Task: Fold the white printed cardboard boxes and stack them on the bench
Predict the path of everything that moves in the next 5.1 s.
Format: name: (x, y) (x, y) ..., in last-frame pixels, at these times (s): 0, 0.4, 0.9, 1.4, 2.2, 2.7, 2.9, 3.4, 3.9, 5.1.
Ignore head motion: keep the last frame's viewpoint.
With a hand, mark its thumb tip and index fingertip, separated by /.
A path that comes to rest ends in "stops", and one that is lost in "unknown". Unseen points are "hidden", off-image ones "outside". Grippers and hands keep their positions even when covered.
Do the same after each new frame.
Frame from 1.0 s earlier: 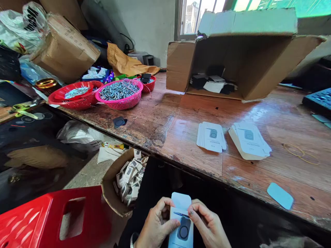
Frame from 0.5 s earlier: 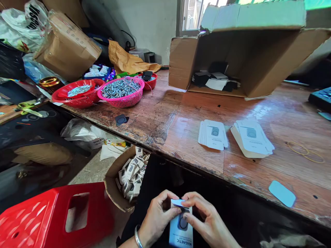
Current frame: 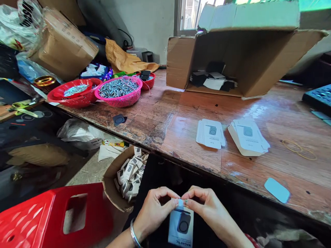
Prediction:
white printed cardboard box: (182, 224) (181, 225) (179, 226) (133, 164) hidden hidden hidden hidden hidden hidden
white printed cardboard box: (213, 134) (213, 134) (213, 134) (212, 132) (176, 187) (179, 205) (181, 200) (180, 198) (184, 202) (178, 218)
left hand: (180, 201)/(180, 203) (179, 204)/(181, 206) (180, 216)/(177, 212) (130, 162)/(121, 158) (165, 167)/(189, 182) (182, 189)/(197, 204) (188, 199)/(192, 201) (189, 201)/(188, 199) (184, 202)/(181, 202) (175, 205)/(171, 204)
right hand: (182, 201)/(181, 205) (181, 202)/(181, 208) (184, 216)/(181, 214) (206, 151)/(202, 141) (183, 194)/(178, 182) (184, 195)/(190, 205) (186, 196)/(196, 208) (183, 196)/(180, 194) (186, 192)/(182, 194) (186, 198)/(186, 208)

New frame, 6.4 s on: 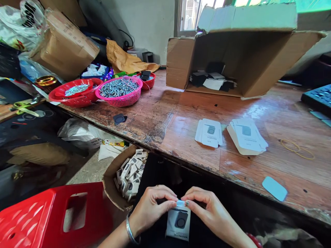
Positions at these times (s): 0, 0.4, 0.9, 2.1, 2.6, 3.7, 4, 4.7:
white printed cardboard box: (179, 220) (176, 217) (173, 215) hidden hidden hidden hidden hidden
white printed cardboard box: (210, 133) (210, 133) (210, 133) (180, 191) (181, 203) (184, 203) (182, 210) (181, 217)
left hand: (178, 204)/(179, 205) (173, 206)/(174, 200) (166, 196)/(165, 196) unknown
right hand: (183, 201)/(177, 205) (184, 212)/(177, 191) (182, 205)/(175, 196) (187, 191)/(186, 180) (188, 195)/(195, 203) (193, 199)/(193, 186) (190, 198)/(187, 200) (188, 203)/(186, 205)

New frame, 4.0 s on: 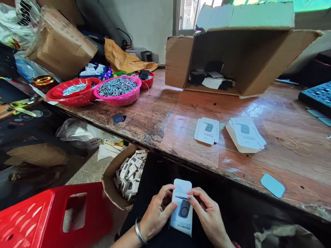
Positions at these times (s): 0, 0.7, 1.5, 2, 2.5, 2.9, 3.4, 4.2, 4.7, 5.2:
white printed cardboard box: (182, 208) (181, 215) (182, 218) (180, 219) (162, 191) (128, 169) hidden hidden hidden hidden
white printed cardboard box: (207, 130) (207, 130) (207, 130) (207, 130) (207, 130) (207, 130) (181, 166) (179, 192) (181, 192) (180, 198)
left hand: (177, 203)/(177, 189) (179, 201)/(179, 197) (179, 207)/(181, 203) (179, 206)/(182, 203) (155, 179)/(154, 178) (134, 164)/(127, 160) (160, 159)/(183, 167) (182, 190)/(186, 190) (182, 190)/(184, 191) (179, 190)/(175, 182)
right hand: (190, 196)/(187, 198) (187, 200)/(185, 203) (186, 201)/(181, 203) (187, 207)/(186, 209) (188, 192)/(183, 181) (207, 141)/(204, 137) (197, 186)/(186, 180) (189, 185)/(191, 189) (185, 183)/(181, 187) (181, 191)/(180, 195)

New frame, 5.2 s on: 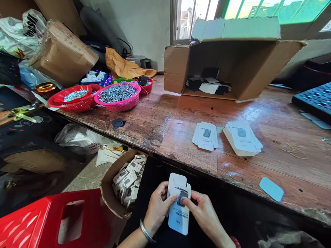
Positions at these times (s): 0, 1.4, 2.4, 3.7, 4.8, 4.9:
white printed cardboard box: (179, 203) (179, 222) (177, 227) (129, 171) hidden hidden
white printed cardboard box: (206, 136) (206, 136) (206, 136) (205, 136) (176, 209) (176, 210)
left hand: (179, 196)/(174, 187) (181, 211)/(177, 198) (174, 209)/(174, 212) (125, 160)/(122, 158) (176, 185)/(193, 202) (179, 191)/(191, 208)
right hand: (180, 197)/(179, 200) (184, 202)/(182, 206) (179, 208)/(177, 215) (204, 147)/(204, 140) (182, 199)/(183, 194) (180, 200)/(186, 206)

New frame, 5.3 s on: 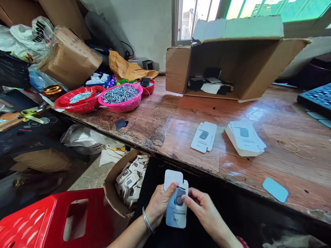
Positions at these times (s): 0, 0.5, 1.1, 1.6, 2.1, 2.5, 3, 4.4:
white printed cardboard box: (176, 200) (181, 206) (181, 220) (183, 224) (184, 226) (184, 225) (182, 228) (180, 228)
left hand: (178, 183)/(181, 193) (181, 198)/(173, 182) (178, 207)/(173, 210) (181, 210)/(179, 207) (183, 206)/(184, 208) (182, 210)/(183, 208) (181, 215)/(180, 210) (181, 212)/(181, 212)
right hand: (182, 195)/(182, 197) (189, 197)/(189, 192) (186, 201)/(188, 212) (189, 205)/(185, 209) (186, 208)/(184, 210) (187, 204)/(183, 210) (188, 214)/(186, 215) (184, 211)/(185, 215)

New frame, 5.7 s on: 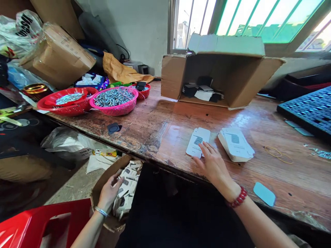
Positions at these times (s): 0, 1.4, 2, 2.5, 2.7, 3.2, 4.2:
white printed cardboard box: (198, 143) (177, 213) (181, 217) (180, 225) (179, 235) (181, 244) (181, 247)
left hand: (127, 174)/(124, 174) (181, 199)/(184, 209) (180, 211)/(176, 209) (178, 223)/(173, 203) (176, 219)/(172, 219) (179, 222)/(179, 221) (179, 234)/(181, 227)
right hand: (196, 155)/(196, 146) (185, 200)/(184, 197) (186, 203)/(186, 205) (186, 209)/(183, 207) (186, 213)/(186, 225) (186, 223)/(184, 227) (186, 228)/(183, 231)

